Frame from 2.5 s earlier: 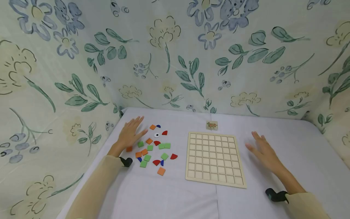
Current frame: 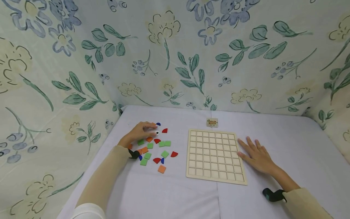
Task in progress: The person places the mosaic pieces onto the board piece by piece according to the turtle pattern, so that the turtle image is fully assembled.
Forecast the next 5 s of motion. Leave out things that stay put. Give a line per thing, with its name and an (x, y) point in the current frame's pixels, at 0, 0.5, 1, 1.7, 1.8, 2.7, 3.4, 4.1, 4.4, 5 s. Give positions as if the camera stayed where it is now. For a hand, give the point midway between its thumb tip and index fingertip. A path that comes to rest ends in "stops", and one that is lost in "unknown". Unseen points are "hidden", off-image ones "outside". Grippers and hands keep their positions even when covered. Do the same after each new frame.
white eye tile: (157, 132) (157, 132) (157, 132) (157, 133) (157, 133) (157, 131) (169, 131) (186, 133) (190, 136) (193, 138)
left hand: (159, 131) (160, 133) (160, 133) (160, 133) (160, 134) (160, 132) (172, 133) (189, 134) (194, 137) (198, 138)

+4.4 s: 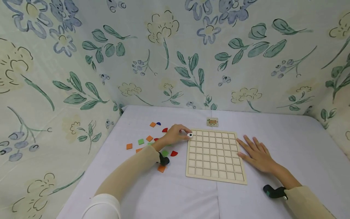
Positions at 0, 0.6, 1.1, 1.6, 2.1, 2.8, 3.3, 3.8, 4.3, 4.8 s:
red quarter-circle tile: (165, 130) (165, 130) (165, 130) (165, 130) (165, 130) (166, 130) (168, 131) (168, 131) (169, 131) (178, 130)
left hand: (194, 136) (197, 138) (197, 138) (181, 127) (169, 129) (170, 131) (171, 131) (169, 131) (171, 131) (180, 130)

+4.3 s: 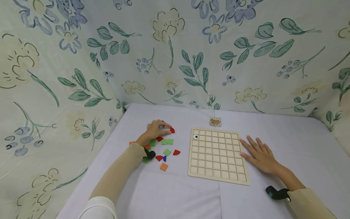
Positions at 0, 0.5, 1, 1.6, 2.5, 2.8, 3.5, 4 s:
red quarter-circle tile: (172, 130) (181, 129) (194, 131) (202, 137) stops
left hand: (174, 130) (183, 130) (196, 132) (204, 137) (204, 137) (204, 138) (198, 132) (176, 131)

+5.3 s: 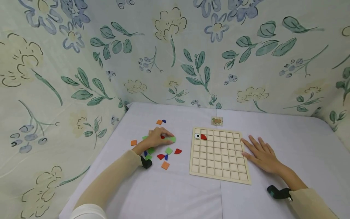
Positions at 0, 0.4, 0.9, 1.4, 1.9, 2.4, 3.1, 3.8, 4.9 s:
green square tile: (172, 139) (176, 138) (185, 137) (194, 140) (197, 141) stops
left hand: (176, 140) (180, 139) (189, 138) (198, 141) (201, 142) (201, 142) (189, 138) (175, 146) (171, 151)

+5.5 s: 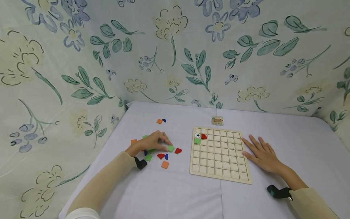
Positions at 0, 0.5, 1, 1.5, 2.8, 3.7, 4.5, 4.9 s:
green square tile: (171, 148) (181, 139) (191, 139) (200, 140) (204, 142) stops
left hand: (172, 148) (183, 141) (194, 140) (203, 141) (207, 143) (191, 134) (165, 137) (165, 137)

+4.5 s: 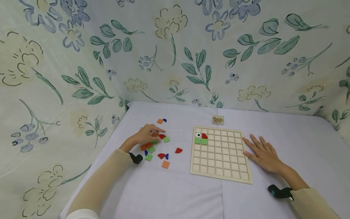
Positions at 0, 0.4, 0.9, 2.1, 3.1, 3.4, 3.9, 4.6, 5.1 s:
red quarter-circle tile: (162, 137) (162, 136) (163, 135) (164, 133) (192, 134) (202, 137) (210, 141) stops
left hand: (165, 136) (165, 137) (166, 136) (168, 135) (197, 136) (207, 138) (215, 141) stops

